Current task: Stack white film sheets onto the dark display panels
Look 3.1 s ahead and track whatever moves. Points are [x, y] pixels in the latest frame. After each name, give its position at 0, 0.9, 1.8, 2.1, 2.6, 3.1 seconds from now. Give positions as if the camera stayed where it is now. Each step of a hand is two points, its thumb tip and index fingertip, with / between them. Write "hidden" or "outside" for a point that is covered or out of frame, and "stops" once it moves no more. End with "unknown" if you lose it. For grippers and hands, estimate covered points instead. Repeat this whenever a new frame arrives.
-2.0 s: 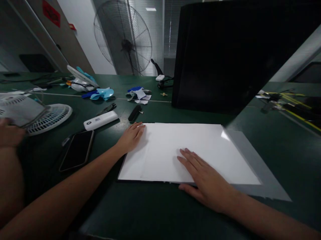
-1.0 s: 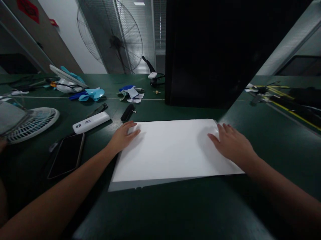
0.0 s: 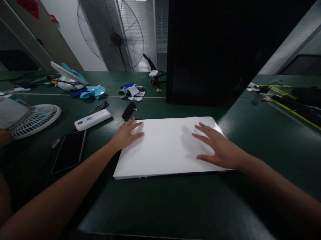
dark display panel: hidden [182, 174] [172, 174] [174, 171] [188, 155] [184, 156]
opaque white sheet: [176, 145] [176, 145] [177, 145] [173, 144] [182, 135] [182, 135]
translucent film sheet: [176, 146] [177, 143] [178, 144] [178, 142] [189, 135] [187, 135]
left hand: [144, 133]/[142, 123] [142, 131]/[139, 123] [145, 135]/[140, 123] [130, 121]/[137, 122] [137, 135]/[142, 124] [140, 138]/[146, 131]
right hand: [197, 156]/[193, 134] [180, 183]/[168, 161] [186, 181]/[175, 176] [193, 183]/[180, 174] [223, 167]/[201, 158] [202, 158]/[196, 152]

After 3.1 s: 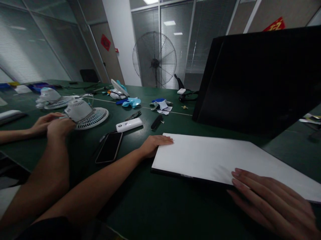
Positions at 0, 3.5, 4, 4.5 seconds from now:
opaque white sheet: [221, 160] hidden outside outside
left hand: [168, 151]/[174, 145] [165, 145]/[171, 138] [167, 144]/[171, 138] [163, 132]/[166, 135]

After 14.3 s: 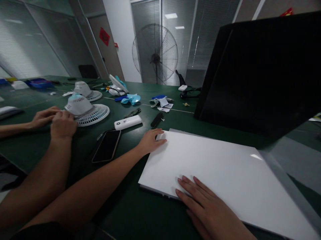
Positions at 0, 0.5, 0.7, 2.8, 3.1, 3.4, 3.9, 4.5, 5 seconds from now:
translucent film sheet: [298, 160] [298, 160] [298, 160] hidden hidden hidden hidden [211, 171] [209, 171]
left hand: [165, 141]/[164, 133] [165, 142]/[164, 134] [167, 144]/[165, 135] [167, 143]/[162, 131] [166, 144]/[164, 131] [166, 144]/[165, 133] [163, 135]/[165, 132] [161, 132]/[163, 130] [164, 140]/[166, 130]

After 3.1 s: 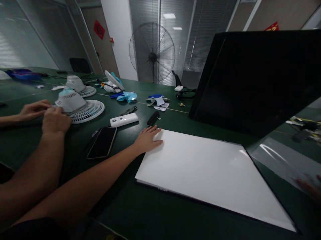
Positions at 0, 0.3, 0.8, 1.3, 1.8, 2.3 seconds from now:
left hand: [163, 141]/[161, 129] [162, 141]/[162, 131] [160, 132]/[162, 130] [158, 130]/[160, 128] [161, 137]/[162, 128] [161, 133]/[162, 130]

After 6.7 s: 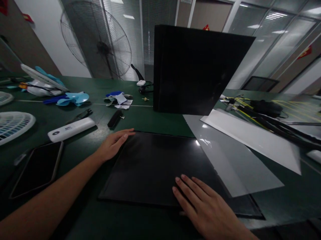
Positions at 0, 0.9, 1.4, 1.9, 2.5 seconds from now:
dark display panel: [176, 170] [153, 166] stops
translucent film sheet: [228, 153] [201, 156] [185, 157] [164, 155] [164, 153]
left hand: [128, 136]/[135, 133] [131, 139]/[136, 135] [119, 130]/[126, 128] [122, 132]/[124, 124] [127, 141]/[131, 134]

